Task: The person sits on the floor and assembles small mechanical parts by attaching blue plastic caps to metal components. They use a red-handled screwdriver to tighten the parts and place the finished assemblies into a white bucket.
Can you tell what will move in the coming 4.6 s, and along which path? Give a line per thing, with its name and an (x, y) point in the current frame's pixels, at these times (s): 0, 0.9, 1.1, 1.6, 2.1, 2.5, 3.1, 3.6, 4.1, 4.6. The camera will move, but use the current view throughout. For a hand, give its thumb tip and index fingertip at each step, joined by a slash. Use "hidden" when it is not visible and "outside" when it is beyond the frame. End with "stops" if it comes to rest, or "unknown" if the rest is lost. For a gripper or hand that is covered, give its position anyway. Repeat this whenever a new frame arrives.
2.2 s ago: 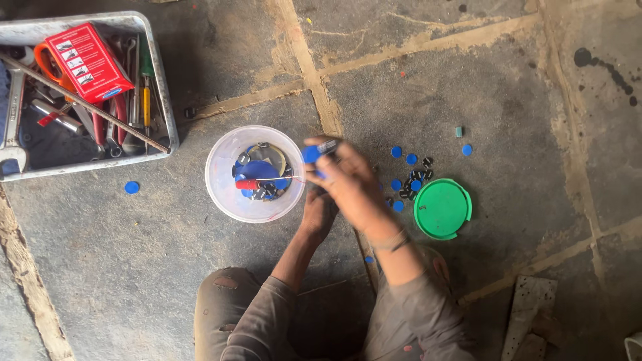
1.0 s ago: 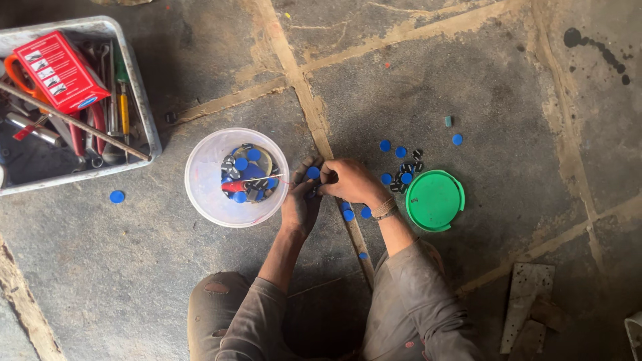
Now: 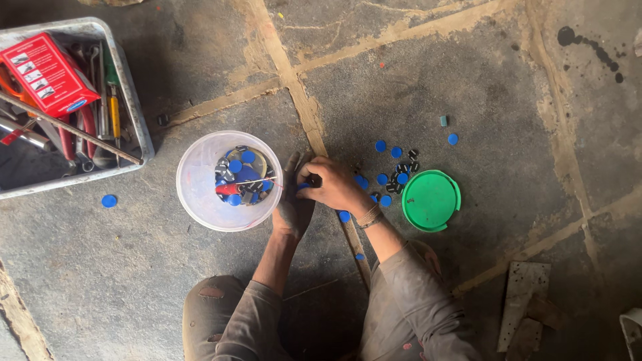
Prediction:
left hand: (280, 173)/(297, 155) (276, 174)/(298, 162) (270, 177)/(297, 162) (282, 171)/(299, 154) (280, 173)/(307, 163) (312, 181)/(317, 178) (322, 182)/(326, 177) (331, 191)/(326, 174) (339, 205)/(335, 188) (339, 208)/(332, 195)
right hand: (300, 195)/(305, 180) (301, 172)/(305, 159) (255, 209)/(259, 189) (309, 196)/(313, 181) (286, 183)/(289, 170) (369, 156)/(377, 153) (346, 186)/(352, 173) (372, 191)/(379, 185) (357, 201)/(368, 188) (362, 208)/(370, 196)

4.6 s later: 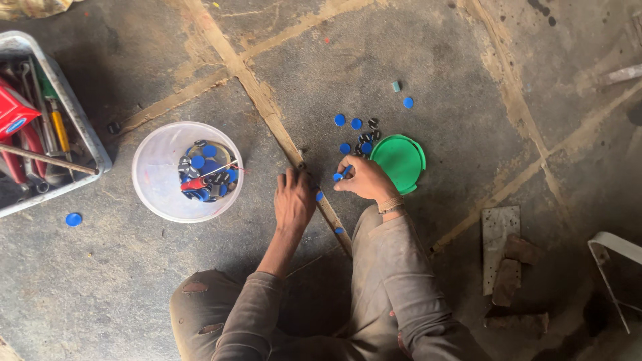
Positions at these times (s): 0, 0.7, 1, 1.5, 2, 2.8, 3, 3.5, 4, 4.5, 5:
handful of blue caps and metal pieces: hidden hidden hidden (300, 171) (302, 169) (300, 170) (300, 170) (299, 171) (302, 172) (304, 163) (306, 153)
left hand: (315, 190)/(306, 179) (300, 164)/(310, 163) (313, 172)/(309, 167) (310, 171)/(304, 176) (298, 163)/(304, 167) (299, 163)/(299, 166) (302, 165)/(300, 167) (308, 170)/(303, 170) (308, 173)/(308, 167) (301, 165)/(302, 167) (320, 178)/(317, 150)
right hand: (337, 186)/(344, 173) (318, 159)/(315, 156) (315, 155)/(312, 153) (331, 136)/(329, 135) (310, 167)/(308, 162) (317, 151)/(310, 151) (321, 150)/(309, 144) (310, 163)/(305, 160) (313, 159)/(308, 159) (317, 151)/(312, 152) (311, 143)/(302, 157)

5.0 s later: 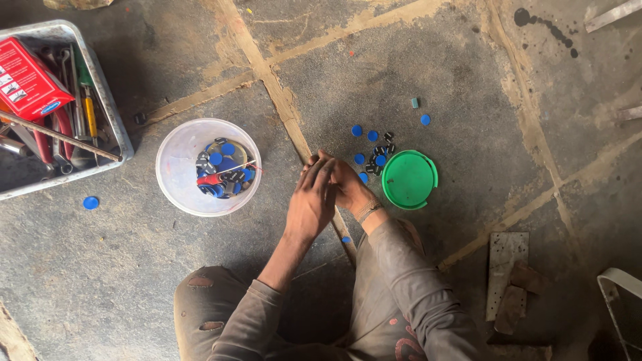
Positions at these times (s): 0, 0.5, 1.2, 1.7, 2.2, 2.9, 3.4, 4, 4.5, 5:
round blue cap: (380, 160) (380, 160) (380, 160) (369, 159) (328, 162) (304, 162) (315, 172) hidden hidden hidden
handful of blue caps and metal pieces: (318, 161) (322, 149) (215, 159) hidden hidden hidden hidden hidden hidden hidden
left hand: (332, 186)/(331, 158) (304, 177)/(300, 166) (320, 178)/(318, 173) (318, 179)/(316, 176) (325, 174)/(323, 168) (303, 168)/(302, 168) (312, 175)/(309, 170) (307, 174)/(311, 164) (317, 174)/(319, 173) (308, 170)/(309, 171)
right hand: (325, 151)/(315, 164) (329, 138)/(320, 132) (391, 150)/(398, 138) (368, 162)/(374, 154) (328, 169)/(325, 169) (353, 164)/(355, 154) (347, 176)/(353, 164) (329, 173)/(326, 172) (323, 180)/(322, 182) (327, 168)/(324, 169)

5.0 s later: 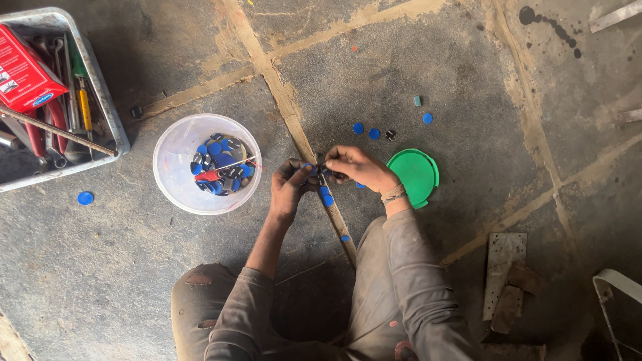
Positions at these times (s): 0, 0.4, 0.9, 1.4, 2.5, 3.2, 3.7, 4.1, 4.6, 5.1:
round blue cap: (338, 174) (338, 174) (338, 174) (338, 174) (338, 174) (338, 174) (338, 174) (338, 174) (320, 188) hidden
left hand: (307, 168)/(308, 169) (308, 167)/(306, 168) (309, 169)/(309, 156) (313, 168)/(317, 167) (330, 185)/(337, 157) (325, 176)/(312, 164) (332, 180)/(330, 164) (330, 185)/(336, 175) (334, 182)/(334, 172) (333, 187)/(329, 177)
right hand: (327, 165)/(324, 166) (323, 166)/(321, 165) (329, 157)/(328, 155) (325, 159)/(321, 158) (324, 152)/(310, 161) (235, 144)/(216, 146) (372, 168)/(380, 158) (359, 182)/(371, 167) (360, 180)/(365, 174) (357, 195)/(369, 180)

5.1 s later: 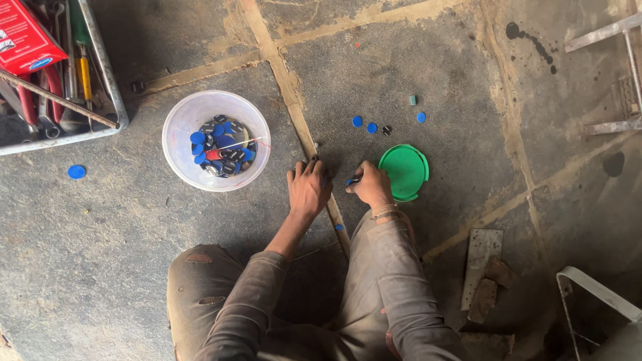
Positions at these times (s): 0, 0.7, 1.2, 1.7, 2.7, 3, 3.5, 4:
round blue cap: (421, 117) (421, 117) (421, 117) (421, 117) (416, 104) (412, 102) (420, 118) (417, 112)
round blue cap: (351, 183) (316, 158) hidden hidden hidden hidden hidden hidden
green plastic lid: (403, 172) (403, 172) (403, 172) (408, 155) stops
left hand: (325, 180)/(322, 169) (321, 159)/(325, 164) (313, 162)/(317, 164) (311, 165)/(315, 164) (310, 176)/(309, 171) (312, 178)/(315, 176) (308, 174)/(313, 172) (304, 165)/(309, 161)
right hand: (347, 190)/(359, 175) (323, 161)/(324, 152) (376, 126)/(389, 120) (358, 133)/(368, 126) (401, 101)/(415, 94) (397, 100)/(403, 99) (408, 121)/(416, 116) (405, 114)/(411, 115)

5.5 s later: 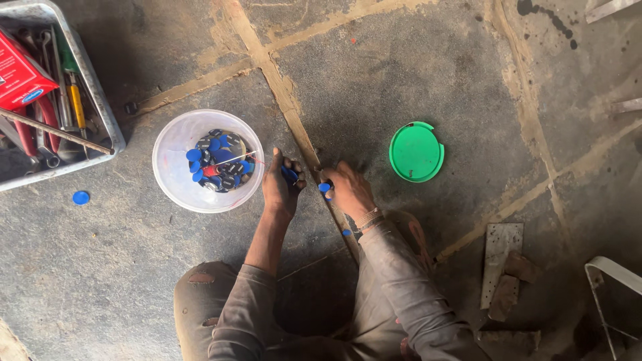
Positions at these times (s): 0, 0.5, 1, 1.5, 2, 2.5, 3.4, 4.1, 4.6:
handful of blue caps: (290, 175) (303, 177) (295, 174) (296, 174) (296, 171) (290, 171) (293, 165) stops
left hand: (274, 149)/(286, 165) (296, 155)/(310, 161) (282, 156)/(297, 157) (278, 155)/(297, 156) (288, 157)/(299, 153) (275, 160)/(291, 149) (294, 162)/(291, 152) (297, 163)/(296, 155) (296, 162)/(297, 151)
right hand: (328, 190)/(324, 178) (325, 173)/(329, 170) (329, 187)/(323, 184) (321, 178)/(324, 173) (323, 160)/(325, 158) (314, 171)/(318, 162) (303, 160)/(303, 152) (302, 161)/(302, 154) (308, 153)/(307, 147)

